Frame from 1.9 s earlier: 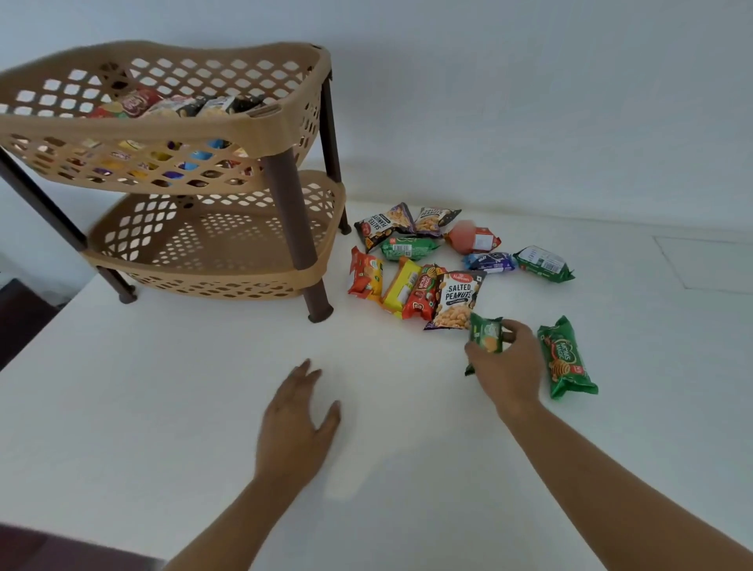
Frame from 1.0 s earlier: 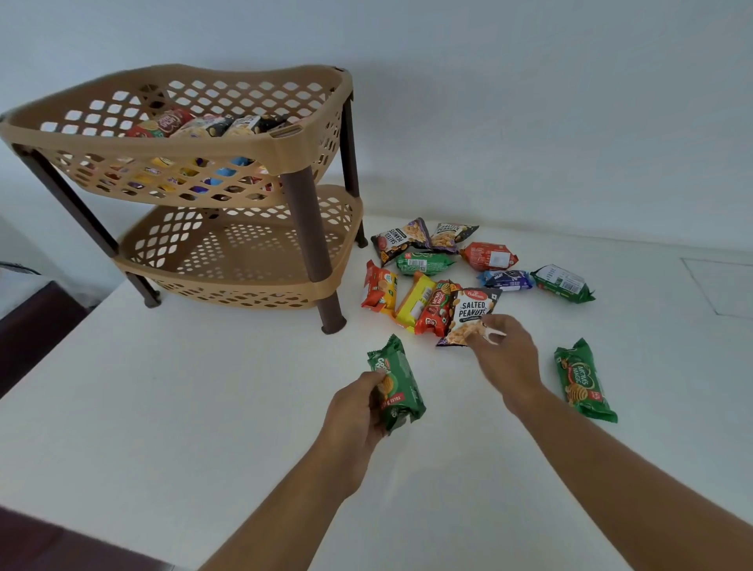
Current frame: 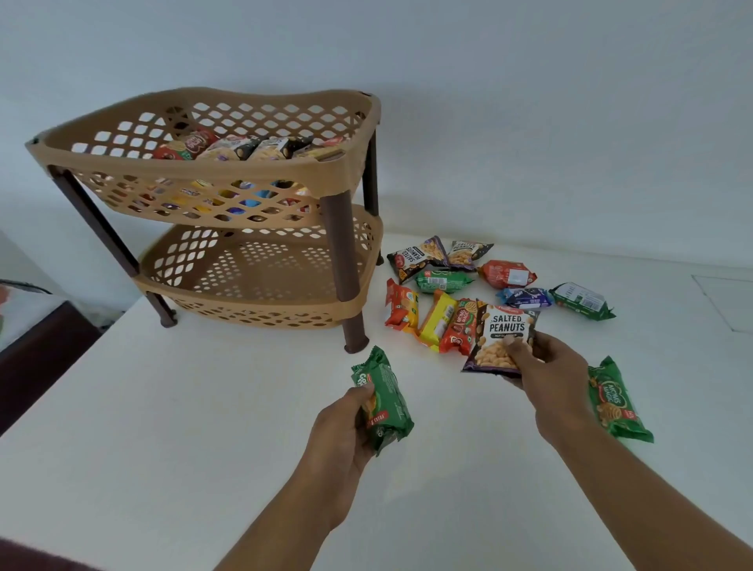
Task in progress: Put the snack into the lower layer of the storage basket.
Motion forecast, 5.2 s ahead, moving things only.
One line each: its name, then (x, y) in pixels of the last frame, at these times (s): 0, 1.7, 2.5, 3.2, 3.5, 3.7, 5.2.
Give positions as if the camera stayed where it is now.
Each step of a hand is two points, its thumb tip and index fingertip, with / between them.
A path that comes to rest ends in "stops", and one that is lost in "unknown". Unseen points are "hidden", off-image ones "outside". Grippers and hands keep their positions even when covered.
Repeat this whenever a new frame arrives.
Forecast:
small green biscuit packet: (382, 400) (327, 268) hidden hidden (344, 262) stops
salted peanuts packet: (502, 340) (298, 287) (308, 291) (316, 294) stops
red biscuit packet: (462, 326) (462, 326) (462, 326) (462, 326) (462, 326) (462, 326) (485, 335)
left hand: (371, 391)/(384, 388) (320, 247)/(323, 256) (348, 248)/(346, 252) (307, 245)/(307, 254) (256, 286)/(262, 264) (287, 352)/(292, 325) (497, 329)/(474, 319)
right hand: (506, 337)/(514, 332) (305, 284)/(316, 273) (316, 290)/(325, 282) (284, 282)/(293, 273) (286, 350)/(294, 335) (325, 389)/(333, 371) (523, 280)/(517, 269)

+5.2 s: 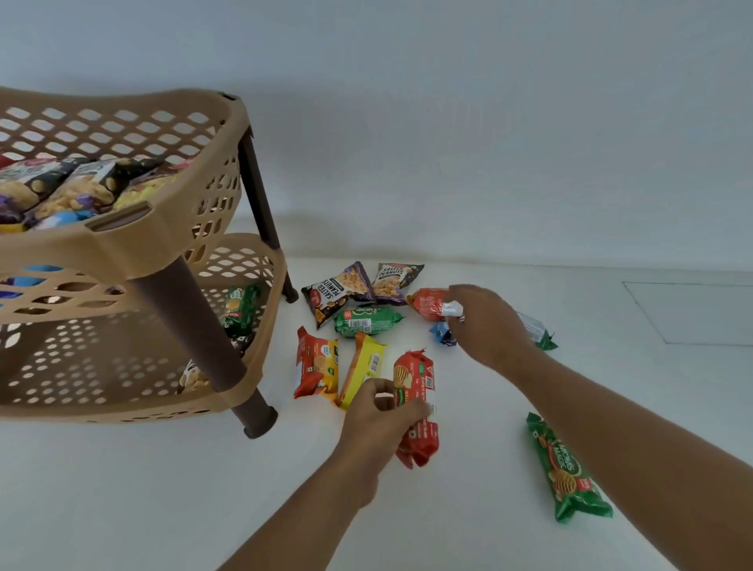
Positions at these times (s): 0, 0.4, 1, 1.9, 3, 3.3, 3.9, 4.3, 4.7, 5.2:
red biscuit packet: (415, 406) (403, 413) (355, 440) (12, 526) (163, 367) (156, 368) (161, 368) (166, 368) (166, 370) (141, 372)
red and yellow biscuit packet: (438, 304) (430, 304) (426, 294) (191, 507) (205, 321) (208, 313) (221, 311) (221, 312) (218, 314) (203, 313)
left hand: (429, 399)/(401, 382) (413, 408)/(388, 392) (367, 438)/(346, 426) outside (164, 353)/(172, 343) (164, 345)/(157, 352) (164, 347)/(162, 351) (167, 347)/(170, 346) (171, 343)/(174, 337) (145, 328)/(140, 312)
right hand: (457, 319)/(449, 303) (434, 312)/(434, 289) (411, 311)/(424, 279) (78, 560)/(138, 502) (150, 288)/(163, 301) (163, 298)/(176, 301) (188, 315)/(193, 309) (191, 319)/(195, 305) (187, 330)/(190, 309) (169, 330)/(162, 309)

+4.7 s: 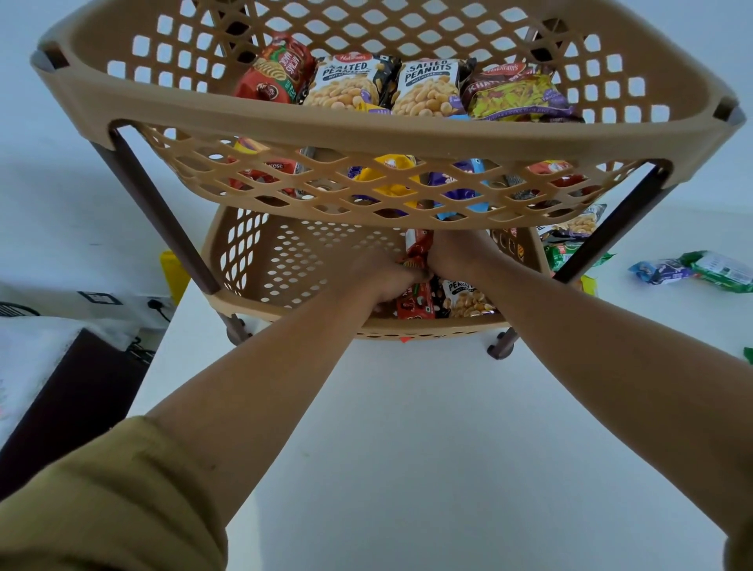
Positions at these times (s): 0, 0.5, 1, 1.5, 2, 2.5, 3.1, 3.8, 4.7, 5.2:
red and yellow biscuit packet: (556, 297) (556, 297) (556, 297) (556, 297) (556, 297) (576, 287) (649, 314) (660, 324) (645, 479) (418, 463)
salted peanuts packet: (581, 221) (581, 221) (581, 221) (581, 221) (581, 221) (581, 221) (584, 222) (597, 209) (629, 389) (516, 413)
left hand: (432, 267)/(404, 264) (416, 251)/(401, 235) (475, 329)/(444, 279) (651, 417)/(590, 354) (611, 298)/(557, 278) (595, 295)/(559, 269) (640, 321)/(643, 306) (655, 319)/(663, 323) (677, 512)/(627, 473) (411, 470)/(413, 445)
right hand: (431, 257)/(428, 236) (443, 254)/(436, 232) (499, 382)/(492, 338) (631, 417)/(630, 375) (688, 392)/(678, 353) (711, 317)/(678, 308) (619, 216)/(630, 223) (608, 207)/(613, 211) (669, 396)/(641, 385) (535, 431)/(517, 396)

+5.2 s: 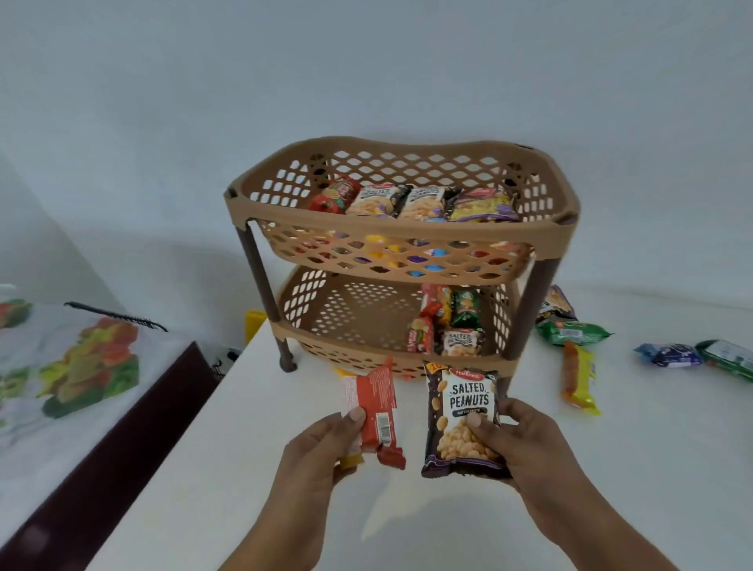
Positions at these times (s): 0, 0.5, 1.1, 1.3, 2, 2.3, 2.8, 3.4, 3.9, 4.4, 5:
red and yellow biscuit packet: (372, 417) (359, 317) (392, 338) (395, 340) (397, 340) (399, 340) (400, 341) (394, 339) (389, 335) stops
salted peanuts packet: (465, 420) (458, 357) (429, 311) (416, 303) (395, 299) stops
left hand: (361, 408)/(376, 416) (354, 306)/(346, 323) (387, 322)/(373, 321) (385, 328)/(371, 326) (386, 328)/(370, 326) (388, 326)/(370, 328) (387, 323)/(374, 323) (374, 303)/(369, 311) (397, 394)/(400, 361) (508, 486)/(507, 431) (611, 390)/(575, 363)
right hand: (464, 421)/(467, 408) (445, 347)/(448, 345) (426, 280)/(420, 286) (412, 280)/(413, 287) (398, 289)/(404, 286) (404, 292)/(404, 286) (404, 291)/(404, 286) (415, 298)/(413, 290) (461, 400)/(460, 370) (572, 465)/(572, 434) (685, 463)/(676, 434)

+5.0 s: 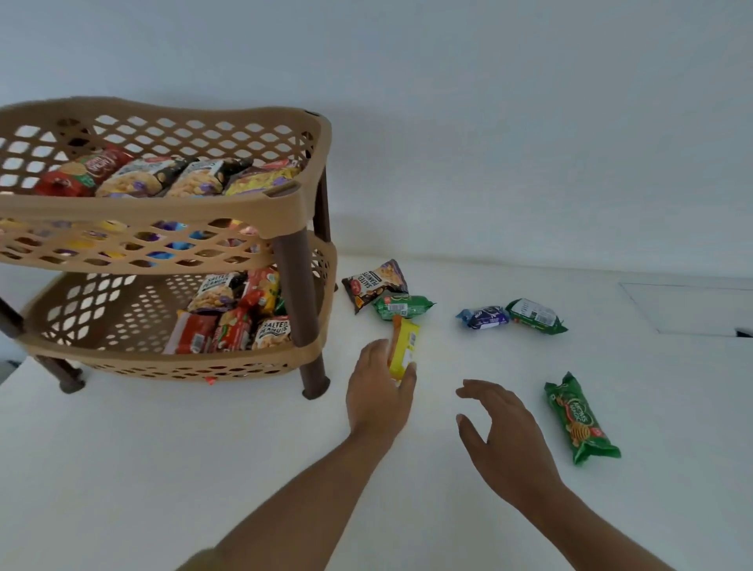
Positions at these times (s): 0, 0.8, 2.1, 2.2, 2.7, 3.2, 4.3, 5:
yellow and orange snack packet: (404, 347) (402, 375) (372, 431) (365, 453) (244, 510) (71, 445) (159, 328) (170, 323)
salted peanuts packet: (375, 284) (375, 284) (447, 350) (447, 382) (347, 450) (175, 460) (173, 312) (174, 285)
left hand: (411, 361)/(386, 339) (409, 388)/(409, 380) (381, 458)/(386, 448) (377, 483)/(380, 472) (226, 533)/(236, 451) (11, 435)/(12, 407) (142, 330)/(145, 323) (143, 334)/(137, 326)
right hand: (460, 422)/(455, 396) (435, 298)/(433, 283) (455, 372)/(449, 355) (453, 407)/(445, 388) (347, 502)/(367, 400) (168, 468)/(181, 455) (140, 309)/(194, 270) (161, 264)/(162, 277)

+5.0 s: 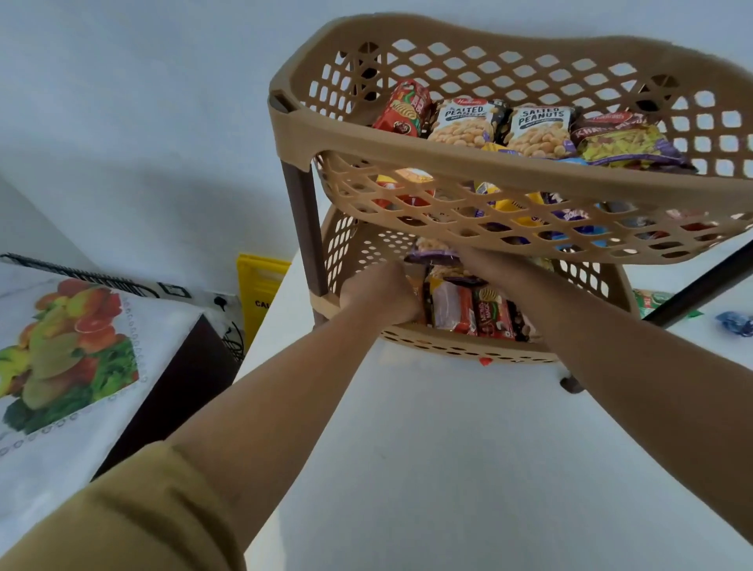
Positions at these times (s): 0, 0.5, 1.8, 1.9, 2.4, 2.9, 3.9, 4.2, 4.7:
yellow and orange snack packet: (415, 288) hidden hidden hidden (399, 292) stops
salted peanuts packet: (435, 251) (405, 245) (406, 248) (408, 248) stops
small green biscuit packet: (659, 304) (659, 304) (659, 304) (659, 304) (659, 304) (659, 304) (646, 312) (672, 342) (599, 464)
left hand: (408, 301)/(401, 292) (404, 294)/(398, 291) (408, 284)/(401, 283) (410, 277)/(402, 279) (457, 339)/(461, 300) (622, 479)/(588, 410) (616, 469)/(569, 407) (622, 470)/(570, 408) (626, 498)/(583, 471)
right hand: (439, 228)/(433, 242) (406, 247)/(417, 228) (406, 255)/(422, 246) (408, 260)/(426, 243) (518, 362)/(529, 315) (705, 444)/(712, 405) (671, 335)/(670, 303) (676, 369)/(683, 355) (599, 520)/(619, 475)

